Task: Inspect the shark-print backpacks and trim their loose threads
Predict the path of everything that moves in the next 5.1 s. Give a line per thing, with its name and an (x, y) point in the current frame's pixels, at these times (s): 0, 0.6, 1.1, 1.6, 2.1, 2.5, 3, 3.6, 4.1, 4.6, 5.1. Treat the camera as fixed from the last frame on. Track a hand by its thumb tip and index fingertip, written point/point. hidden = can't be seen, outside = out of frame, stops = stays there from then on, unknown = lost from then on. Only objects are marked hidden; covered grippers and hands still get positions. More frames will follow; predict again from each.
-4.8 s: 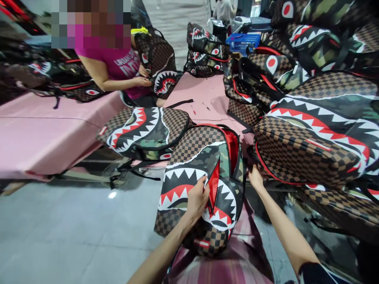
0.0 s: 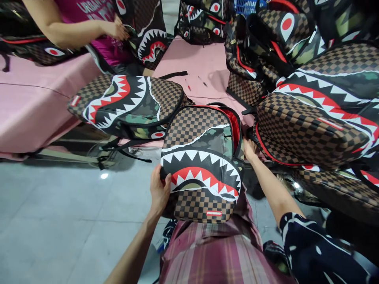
shark-print checkered backpack: (201, 164) (201, 163) (208, 173) (205, 175) (200, 170) (197, 172) (204, 183) (204, 183) (206, 179) (216, 171) (214, 171)
shark-print checkered backpack: (127, 106) (127, 106) (127, 106) (127, 106) (127, 106) (127, 106) (127, 106) (127, 106) (127, 106) (139, 106) (126, 128)
small black thread snips: hidden (272, 191) (259, 197) (252, 200) (245, 203) (241, 203) (232, 179) (224, 158) (223, 156) (229, 155) (228, 154)
left hand: (169, 175)/(162, 164) (164, 151)/(168, 148) (172, 164)/(171, 160) (181, 125)/(186, 125) (151, 193)/(165, 188) (161, 174)/(171, 171) (213, 173)/(210, 178) (182, 154)/(188, 154) (190, 155)/(193, 155) (133, 126)/(129, 116) (152, 131)/(148, 132)

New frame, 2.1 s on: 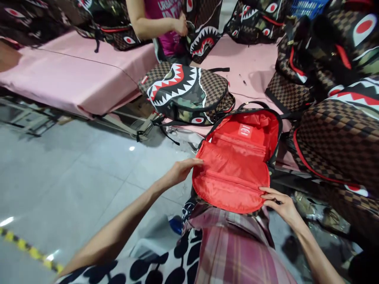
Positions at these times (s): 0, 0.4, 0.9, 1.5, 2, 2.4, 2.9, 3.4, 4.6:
shark-print checkered backpack: (237, 159) (233, 160) (238, 173) (234, 173) (235, 171) (244, 167) (243, 166) (242, 164) (241, 159)
shark-print checkered backpack: (187, 93) (187, 93) (187, 93) (187, 93) (187, 93) (191, 93) (177, 109) (178, 95) (173, 100)
small black thread snips: (277, 202) (270, 202) (263, 177) (256, 156) (255, 154) (260, 154) (260, 153) (262, 150) (257, 147)
left hand: (194, 166)/(204, 167) (204, 153)/(211, 154) (248, 166)/(241, 170) (220, 143)/(222, 143) (225, 145)/(227, 146) (184, 109)/(183, 100) (198, 117)/(194, 117) (223, 94)/(219, 88) (256, 107)/(260, 106)
right hand: (264, 203)/(261, 200) (259, 202)/(257, 199) (269, 162)/(263, 158) (262, 157)/(258, 155) (260, 156)/(257, 155) (259, 152)/(258, 154) (257, 151)/(256, 153) (257, 148)/(254, 149) (252, 145)/(249, 147)

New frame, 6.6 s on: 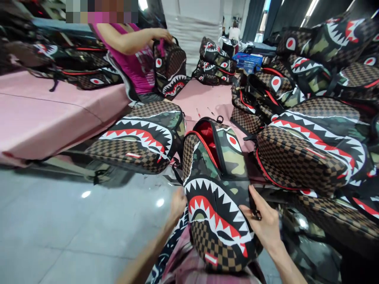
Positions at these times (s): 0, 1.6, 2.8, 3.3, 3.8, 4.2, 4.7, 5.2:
shark-print checkered backpack: (218, 197) (229, 186) (222, 189) (212, 187) (212, 198) (211, 196) (210, 197) (214, 193)
small black thread snips: (255, 211) (268, 181) (246, 246) (266, 216) (240, 212) (230, 201) (229, 202) (235, 214)
left hand: (189, 189)/(192, 187) (193, 172)/(198, 175) unknown
right hand: (249, 204)/(252, 185) (265, 180)/(261, 174) (245, 235)/(236, 223) (252, 208)/(251, 203) (237, 205)/(227, 196) (229, 205)/(225, 203) (222, 207)/(222, 208) (235, 210)/(227, 212)

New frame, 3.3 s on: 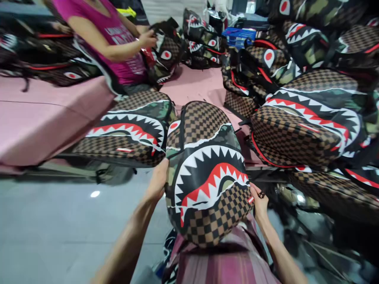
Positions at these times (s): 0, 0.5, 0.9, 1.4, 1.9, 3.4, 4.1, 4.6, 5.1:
shark-print checkered backpack: (206, 174) (204, 183) (204, 181) (203, 182) (206, 178) (207, 167) (205, 164) stops
small black thread snips: (261, 194) (232, 192) (222, 183) (221, 184) (228, 194) (230, 193) (210, 204) stops
left hand: (168, 159)/(175, 161) (196, 189)/(187, 178) (201, 177)/(212, 151) (208, 159)/(213, 143) (207, 203)/(202, 191) (200, 220)/(207, 211) (196, 221)/(203, 214) stops
right hand: (248, 188)/(247, 184) (230, 187)/(219, 179) (222, 188)/(218, 186) (215, 190)/(215, 190) (228, 191)/(220, 193) (227, 202)/(219, 187) (211, 205)/(214, 203) stops

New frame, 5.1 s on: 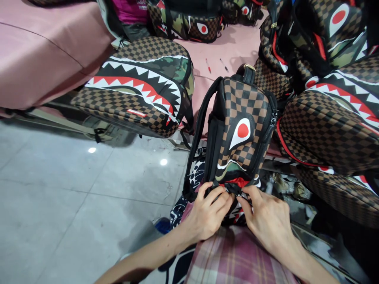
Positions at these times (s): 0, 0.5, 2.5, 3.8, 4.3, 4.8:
shark-print checkered backpack: (238, 148) (244, 150) (246, 179) (240, 172) (252, 166) (251, 161)
small black thread snips: (243, 195) (288, 186) (254, 220) (278, 165) hidden hidden
left hand: (226, 206)/(234, 199) (249, 189)/(252, 182) (195, 131)/(197, 130) (258, 148)/(279, 132) (239, 182)/(237, 184) (235, 181)/(240, 184)
right hand: (242, 195)/(244, 194) (278, 181)/(276, 177) (250, 221)/(240, 213) (261, 169)/(266, 174) (272, 200)/(260, 200) (267, 200)/(255, 196)

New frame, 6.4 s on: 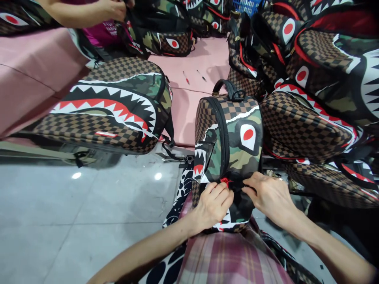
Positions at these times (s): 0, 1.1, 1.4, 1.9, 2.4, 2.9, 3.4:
small black thread snips: (242, 185) (242, 183) (246, 185) (250, 182) (244, 184) (246, 184) (249, 182)
left hand: (229, 196)/(233, 193) (228, 195)/(233, 192) (230, 196)/(234, 193) (229, 195)/(234, 192) (228, 180)/(231, 178) (226, 179)/(229, 180) (224, 178)/(223, 181)

